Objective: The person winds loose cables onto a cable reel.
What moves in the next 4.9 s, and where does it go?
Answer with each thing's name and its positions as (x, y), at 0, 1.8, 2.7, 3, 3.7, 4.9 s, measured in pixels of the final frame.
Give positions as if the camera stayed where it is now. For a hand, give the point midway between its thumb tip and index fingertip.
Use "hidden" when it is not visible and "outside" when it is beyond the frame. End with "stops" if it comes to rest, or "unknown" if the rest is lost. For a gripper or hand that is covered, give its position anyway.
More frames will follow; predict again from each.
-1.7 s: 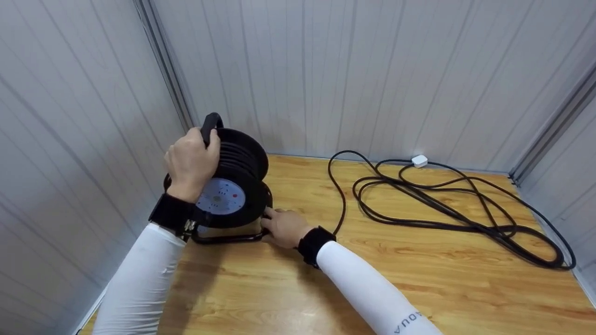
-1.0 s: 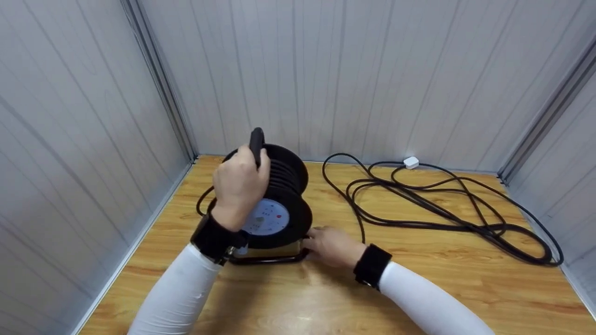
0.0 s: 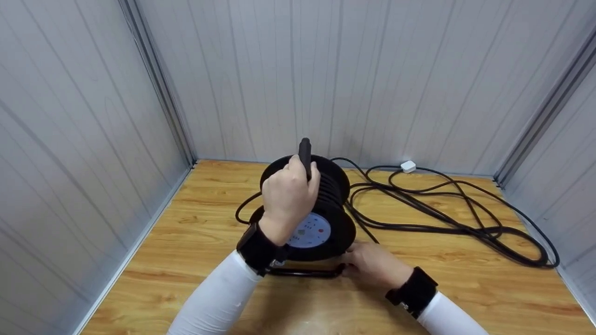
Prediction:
left hand: (304, 166) (312, 165) (311, 165) (311, 166) (312, 162) (293, 258)
right hand: (339, 267) (365, 247) (421, 230) (419, 230) (414, 240) (414, 240)

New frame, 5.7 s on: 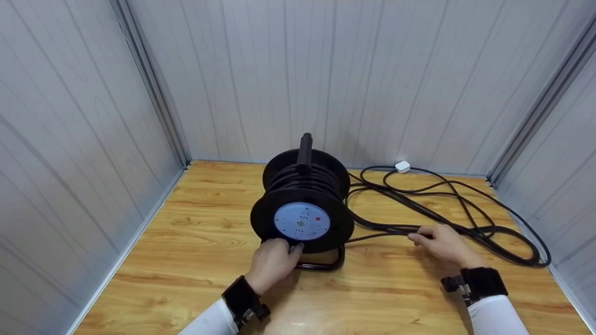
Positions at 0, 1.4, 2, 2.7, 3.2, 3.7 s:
left hand: (291, 251) (275, 238) (260, 216) (267, 205) stops
right hand: (409, 237) (407, 234) (399, 239) (402, 238) (411, 233) (421, 231)

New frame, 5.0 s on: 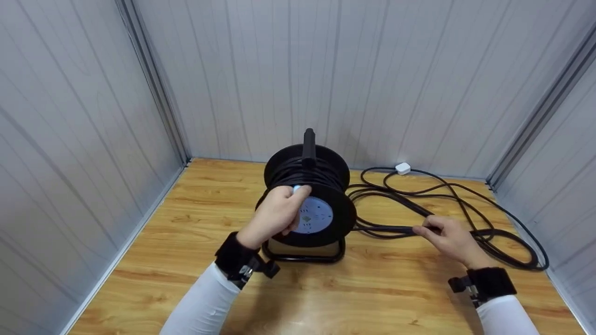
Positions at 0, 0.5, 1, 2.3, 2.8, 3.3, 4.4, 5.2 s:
left hand: (301, 200) (333, 207) (348, 211) (353, 230) (352, 231) (352, 231) (330, 251) (300, 252)
right hand: (417, 232) (397, 234) (388, 236) (450, 235) (486, 220) (520, 206) (501, 215) (475, 234)

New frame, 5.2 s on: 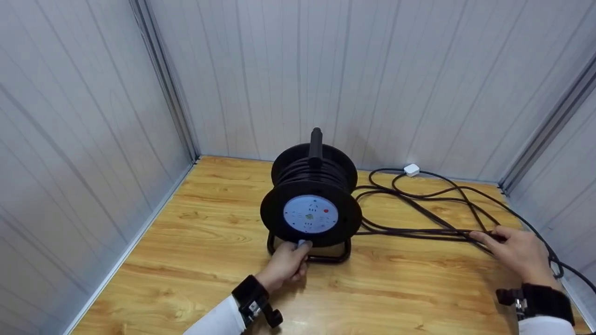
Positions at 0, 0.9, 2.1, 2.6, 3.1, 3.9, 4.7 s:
left hand: (306, 252) (285, 241) (272, 209) (281, 203) (292, 200) (314, 198) (318, 199)
right hand: (486, 239) (454, 243) (412, 243) (395, 240) (382, 236) (362, 236) (364, 238)

